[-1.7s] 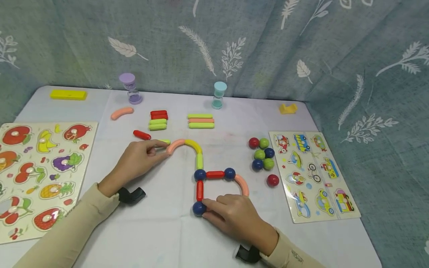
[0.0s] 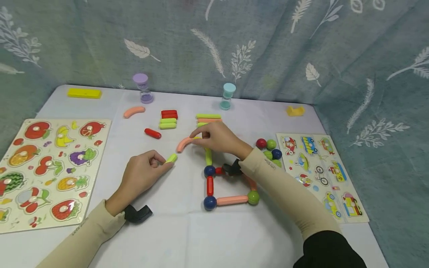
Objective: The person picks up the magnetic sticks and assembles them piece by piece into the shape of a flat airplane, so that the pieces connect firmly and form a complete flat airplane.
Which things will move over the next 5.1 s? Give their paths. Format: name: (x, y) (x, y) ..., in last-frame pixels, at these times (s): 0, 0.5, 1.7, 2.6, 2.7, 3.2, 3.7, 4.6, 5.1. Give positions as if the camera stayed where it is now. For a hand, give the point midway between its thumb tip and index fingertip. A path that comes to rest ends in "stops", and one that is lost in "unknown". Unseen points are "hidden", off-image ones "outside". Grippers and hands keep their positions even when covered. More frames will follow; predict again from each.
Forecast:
left hand: (160, 164) (161, 164) (166, 160) (154, 146) (155, 147) (155, 147) (157, 145) (198, 140) (253, 138)
right hand: (184, 141) (177, 141) (178, 139) (182, 141) (182, 140) (203, 151) (199, 200) (199, 206) (203, 205)

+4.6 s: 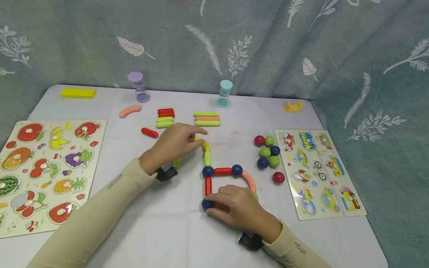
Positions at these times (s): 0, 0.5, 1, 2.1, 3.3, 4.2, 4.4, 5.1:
red magnetic ball: (259, 141) (259, 141) (255, 136) (164, 173) (173, 174) stops
left hand: (195, 139) (251, 135) (247, 137) (155, 172) (164, 174) stops
right hand: (198, 205) (202, 205) (202, 204) (174, 158) (168, 158) (176, 153) (190, 159) (205, 178)

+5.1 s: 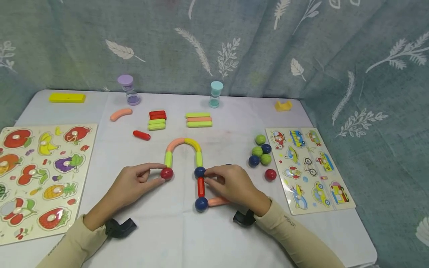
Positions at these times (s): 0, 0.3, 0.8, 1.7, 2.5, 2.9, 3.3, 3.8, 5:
short red magnetic stick: (141, 135) (141, 135) (141, 135) (141, 135) (136, 142) (142, 165) (151, 175) stops
left hand: (157, 174) (157, 174) (147, 172) (140, 129) (131, 144) (136, 167) (144, 177) (145, 174) (120, 120)
right hand: (197, 178) (186, 175) (162, 172) stops

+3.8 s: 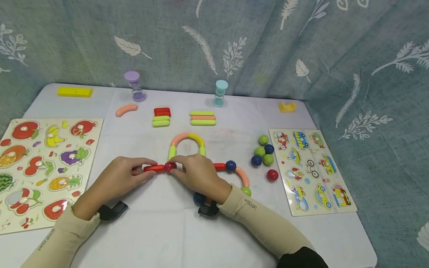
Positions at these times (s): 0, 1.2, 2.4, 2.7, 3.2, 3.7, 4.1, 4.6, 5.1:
green magnetic ball: (260, 152) (260, 152) (260, 152) (261, 151) (257, 152) (263, 171) stops
left hand: (149, 170) (125, 116) (249, 140) (254, 148) (249, 150) (253, 155) (257, 170) (176, 143) (143, 168)
right hand: (162, 167) (163, 167) (166, 169) (167, 169) (167, 169) (167, 168) (169, 170) (199, 180) (264, 187)

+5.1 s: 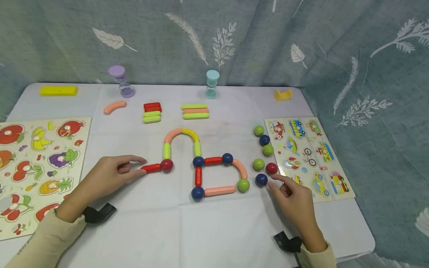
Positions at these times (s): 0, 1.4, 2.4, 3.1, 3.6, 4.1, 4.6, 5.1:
dark blue magnetic ball: (261, 180) (176, 160) (132, 163) (140, 165) (132, 167) stops
left hand: (137, 168) (137, 170) (127, 173) (135, 170) (128, 170) stops
right hand: (261, 181) (171, 163) (126, 164) (139, 166) (150, 167) (154, 168) (160, 163) (196, 199)

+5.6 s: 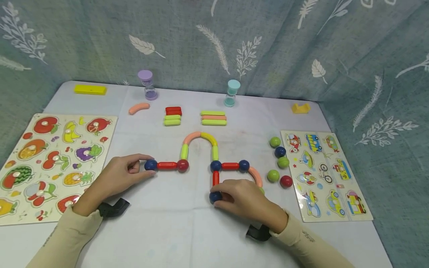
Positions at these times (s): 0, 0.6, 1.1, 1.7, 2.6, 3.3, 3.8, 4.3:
left hand: (146, 167) (145, 164) (146, 165) (143, 164) (179, 125) (200, 122) (184, 112) (146, 109)
right hand: (205, 198) (198, 190) (175, 164) stops

